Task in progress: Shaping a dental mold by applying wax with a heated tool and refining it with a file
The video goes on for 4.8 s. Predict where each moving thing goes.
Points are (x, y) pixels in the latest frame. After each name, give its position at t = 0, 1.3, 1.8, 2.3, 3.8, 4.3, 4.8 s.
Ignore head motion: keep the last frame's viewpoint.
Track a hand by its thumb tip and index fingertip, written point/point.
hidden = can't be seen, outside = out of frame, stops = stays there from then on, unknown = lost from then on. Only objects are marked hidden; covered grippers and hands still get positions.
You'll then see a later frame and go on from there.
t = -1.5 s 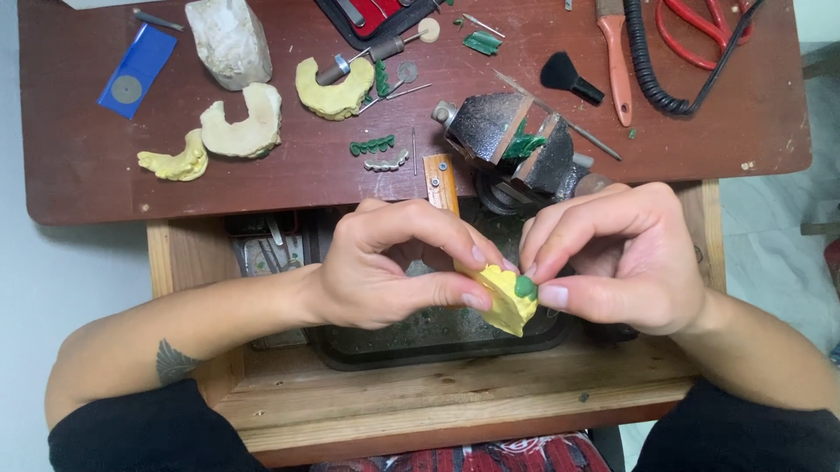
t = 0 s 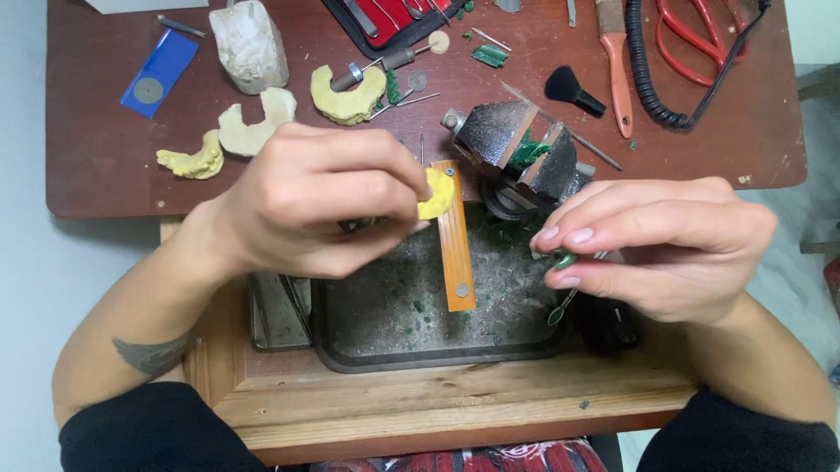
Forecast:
bright yellow dental mold: (434, 194) (346, 151) stops
small green wax tooth piece: (562, 260) (555, 274) (530, 288) (502, 303) (500, 278) (499, 270) (490, 269)
thin metal needle file: (562, 126) (562, 126) (562, 126) (562, 126) (562, 126) (566, 127) (719, 85)
left hand: (424, 207)/(406, 217) (495, 300)/(490, 258) (528, 351)/(543, 322) (509, 325)/(503, 291) (502, 299)/(505, 266) (498, 283)/(495, 272) (495, 294)/(489, 258)
right hand: (547, 286)/(574, 238) (560, 280)/(594, 274) (535, 337)/(574, 326) (648, 129)/(656, 127) (637, 104)/(651, 104) (593, 151)/(595, 139) (668, 170)/(716, 115)

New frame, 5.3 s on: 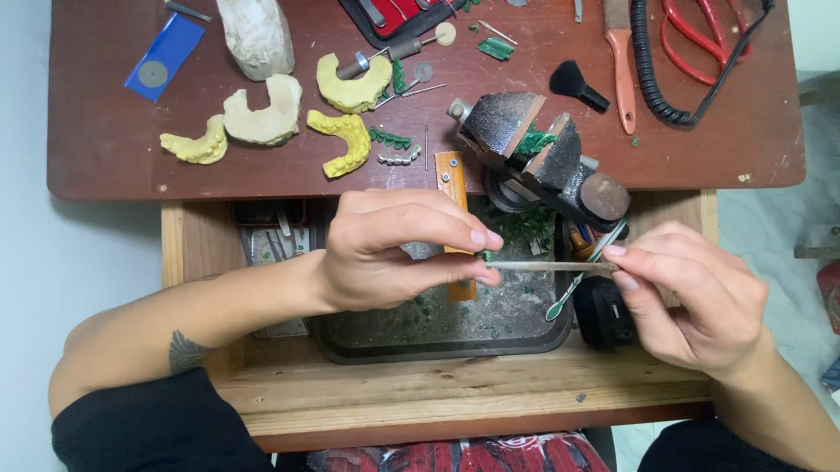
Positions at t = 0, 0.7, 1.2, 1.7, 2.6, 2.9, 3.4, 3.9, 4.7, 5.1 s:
small green wax tooth piece: (487, 257) (491, 263) (494, 265) (495, 264) (496, 272) (497, 274) (491, 272) (491, 263) stops
thin metal needle file: (571, 266) (573, 278) (568, 277) (561, 274) (579, 285) (582, 288) (596, 281) (587, 284) (581, 278) (608, 283)
left hand: (491, 278)/(481, 244) (494, 278)/(484, 252) (497, 289)/(490, 264) (500, 286)/(493, 261) (498, 295)/(496, 271) (500, 294)/(497, 273) (501, 286)/(489, 250) (501, 272)/(492, 236) stops
right hand: (617, 273)/(619, 254) (621, 284)/(637, 271) (615, 285)/(626, 270) (604, 286)/(612, 270) (626, 294)/(639, 280) (633, 298)/(648, 284) (661, 287)/(672, 272) (653, 304)/(666, 283) (638, 290)/(653, 276) (679, 303)/(681, 287)

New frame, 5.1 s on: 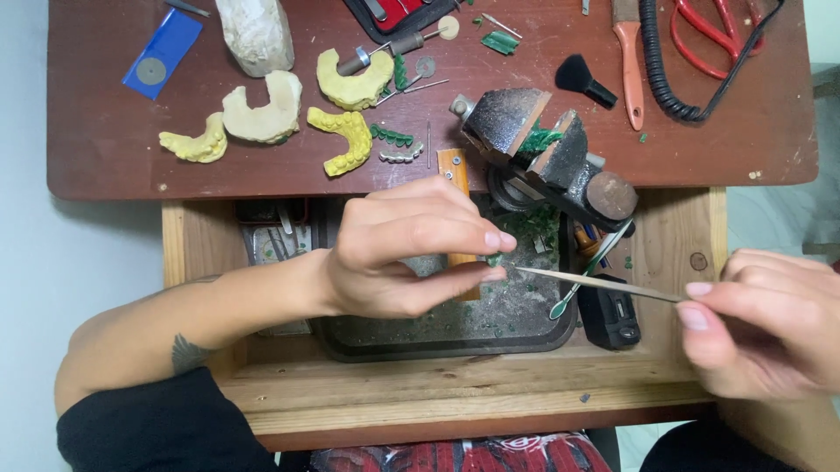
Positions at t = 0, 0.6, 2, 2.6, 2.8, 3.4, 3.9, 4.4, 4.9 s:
thin metal needle file: (613, 286) (610, 274) (587, 288) (581, 286) (584, 288) (581, 284) (607, 281) (599, 278) (578, 284)
left hand: (501, 269)/(496, 242) (496, 286)/(483, 271) (502, 285)/(485, 258) (505, 288)/(491, 266) (506, 292)/(492, 270) (505, 290)/(489, 271) (503, 289)/(490, 250) (497, 278)/(489, 254) (503, 296)/(486, 266)
right hand: (685, 306)/(687, 289) (681, 280)/(693, 267) (653, 300)/(667, 282) (640, 302)/(657, 284) (643, 302)/(663, 285) (636, 298)/(655, 282) (675, 294)/(687, 278) (664, 286)/(678, 275) (639, 292)/(657, 279)

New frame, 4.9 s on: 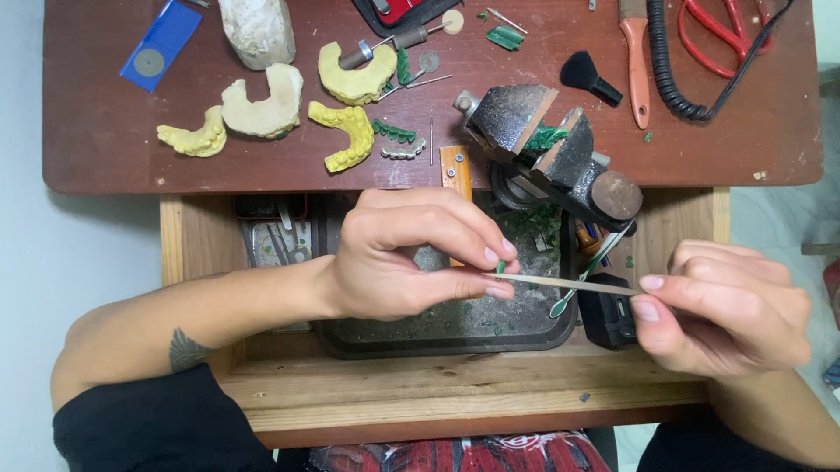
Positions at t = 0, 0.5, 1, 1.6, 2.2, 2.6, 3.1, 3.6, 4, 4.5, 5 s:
thin metal needle file: (581, 285) (586, 287) (586, 285) (611, 278) (580, 281) (586, 287) (582, 282) (572, 280) (580, 284) stops
left hand: (508, 297)/(491, 266) (511, 296)/(497, 266) (507, 300)/(497, 268) (504, 288)/(500, 253) (510, 287)/(505, 259) (509, 295)/(504, 264) (511, 296)/(506, 265) (513, 295)/(510, 264) (514, 299)/(507, 271) stops
right hand: (644, 293)/(662, 280) (648, 299)/(666, 279) (650, 295)/(669, 278) (675, 291)/(693, 277) (633, 297)/(656, 278) (640, 303)/(658, 282) (641, 298)/(660, 281) (627, 294)/(645, 277) (641, 296)/(659, 283) (631, 294)/(647, 277) (629, 300)/(648, 282)

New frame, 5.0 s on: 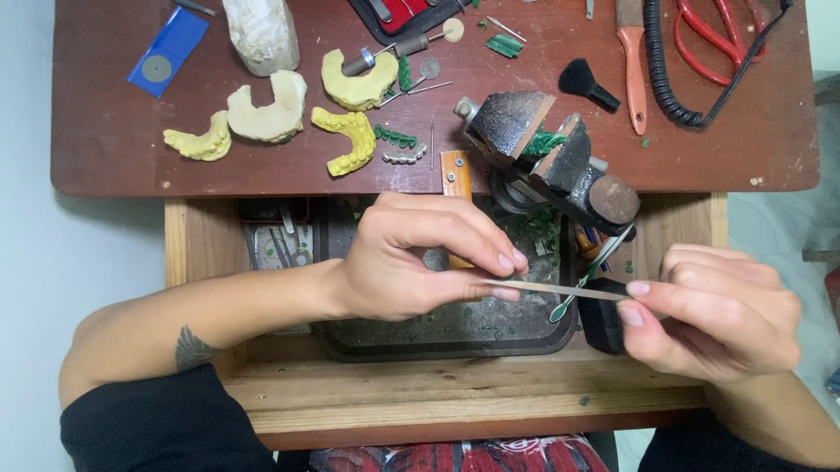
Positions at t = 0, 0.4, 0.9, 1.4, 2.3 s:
thin metal needle file: (576, 291) (605, 283) (577, 292) (565, 285) (578, 289)
left hand: (514, 302)/(508, 272) (504, 293)/(505, 227) (511, 297)/(508, 248) (512, 297)/(512, 253) (505, 276)/(515, 227)
right hand: (624, 301)/(643, 284) (667, 292)/(679, 276) (630, 302)/(647, 286) (621, 298)/(639, 282) (631, 298)/(649, 285)

